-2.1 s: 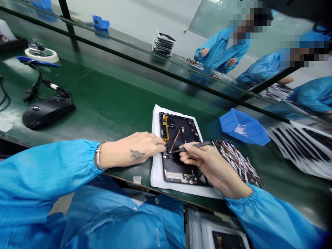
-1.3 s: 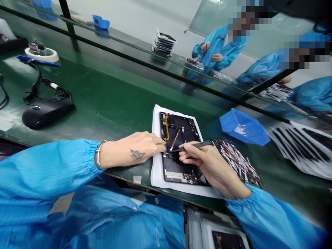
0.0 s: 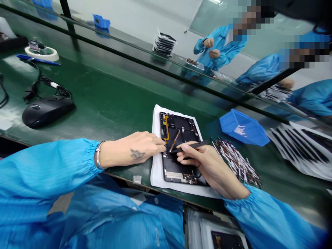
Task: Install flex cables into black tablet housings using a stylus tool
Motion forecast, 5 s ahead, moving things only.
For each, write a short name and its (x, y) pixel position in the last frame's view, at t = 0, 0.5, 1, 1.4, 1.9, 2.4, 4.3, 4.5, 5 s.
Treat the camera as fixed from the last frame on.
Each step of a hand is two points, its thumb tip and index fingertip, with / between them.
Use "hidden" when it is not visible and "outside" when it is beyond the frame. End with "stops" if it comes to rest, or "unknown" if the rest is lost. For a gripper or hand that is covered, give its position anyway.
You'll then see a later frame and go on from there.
black stylus tool: (191, 147) (190, 146) (189, 147) (190, 147) (218, 153) (234, 176) outside (235, 244) outside
black tablet housing on white foam sheet: (182, 148) (182, 148) (182, 148) (182, 148) (185, 149) (181, 146) (134, 92) stops
black tablet housing on white foam sheet: (228, 241) (228, 241) (228, 241) (228, 241) (228, 241) (228, 241) (228, 241) (228, 241) outside
left hand: (156, 150)/(162, 153) (154, 152)/(162, 155) (155, 154)/(164, 157) (157, 157)/(162, 160) (150, 144)/(164, 143) (168, 123)/(155, 109) (180, 233)/(212, 248) (186, 242)/outside (190, 232)/(185, 236)
right hand: (180, 144)/(178, 149) (179, 145)/(178, 149) (179, 144)/(178, 149) (180, 144)/(178, 149) (208, 149)/(202, 150) (226, 169)/(211, 168) outside/(248, 228) (235, 242)/(220, 227) outside

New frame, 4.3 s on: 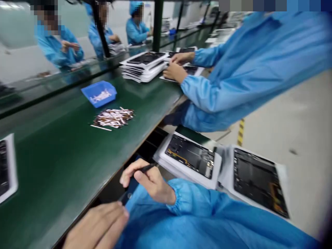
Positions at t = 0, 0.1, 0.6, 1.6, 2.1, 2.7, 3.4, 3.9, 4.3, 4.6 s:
black stylus tool: (141, 172) (159, 165) (176, 152) (198, 137) (180, 132) (74, 109) (117, 120) (114, 118) (110, 113) (69, 122)
black tablet housing on white foam sheet: (190, 156) (190, 156) (190, 155) (194, 155) (166, 154) (73, 149) (75, 167) (72, 174) (76, 174) (76, 174)
left hand: (111, 239)/(123, 217) (145, 210)/(155, 200) (154, 189)/(159, 192) (153, 189)/(158, 192) (165, 227)/(140, 159) outside/(56, 180) (35, 190)/(33, 177) outside (33, 184)/(29, 157) (35, 160)/(55, 154)
right hand: (133, 170)/(122, 174) (156, 166)/(150, 167) (190, 140)/(192, 139) (189, 137)/(198, 141) unknown

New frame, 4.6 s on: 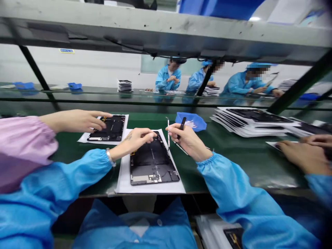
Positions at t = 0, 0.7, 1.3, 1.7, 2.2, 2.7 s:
black stylus tool: (182, 128) (175, 133) (190, 138) (198, 130) (206, 129) hidden
thin flex cable: (169, 135) (152, 138) (140, 141) (126, 144) (113, 152) (99, 160)
bunch of flex cables with white backing: (196, 145) (196, 145) (191, 144) (192, 139) (198, 137) (219, 123)
left hand: (154, 135)/(156, 138) (153, 144)/(150, 150) (143, 146)/(138, 154) (129, 148)/(125, 157) (115, 157)/(112, 166) (99, 167)/(101, 175)
right hand: (166, 128)/(167, 132) (163, 134)/(163, 137) (187, 141)/(190, 142) (193, 133)/(193, 135) (196, 131)/(201, 133) (211, 116)/(214, 123)

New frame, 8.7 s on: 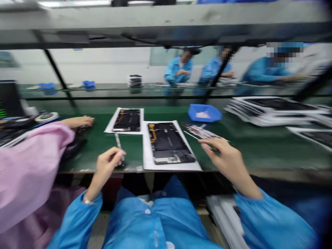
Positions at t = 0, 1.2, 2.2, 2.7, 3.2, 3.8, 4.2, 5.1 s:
black stylus tool: (212, 147) hidden hidden hidden (201, 119) (178, 120) (168, 121) (172, 124)
thin flex cable: (119, 145) (128, 149) (126, 147) (126, 147) (131, 133) (159, 113) (154, 114) (161, 123)
left hand: (126, 153)/(127, 156) (127, 155)/(130, 160) (128, 153)/(131, 159) (128, 153)/(131, 158) (137, 138)/(138, 142) (162, 120)/(159, 123) (158, 120)/(156, 124) (157, 125)/(155, 130)

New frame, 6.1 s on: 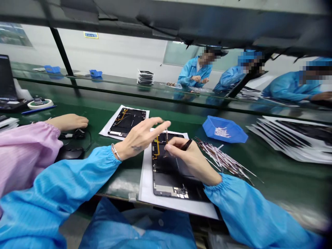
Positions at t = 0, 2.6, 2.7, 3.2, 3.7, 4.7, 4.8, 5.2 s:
black stylus tool: (185, 147) hidden (181, 140) (176, 145) (174, 147) (179, 160) (178, 159) (177, 161)
thin flex cable: (167, 140) (155, 135) (154, 135) (159, 136) (162, 139) (165, 154) (165, 154) (162, 154)
left hand: (158, 132)/(166, 129) (162, 141)/(160, 143) (160, 141)/(159, 144) (159, 147)/(158, 151) (160, 150)/(159, 153) (148, 171)/(155, 172) (148, 172)/(155, 171) (146, 174)/(155, 171)

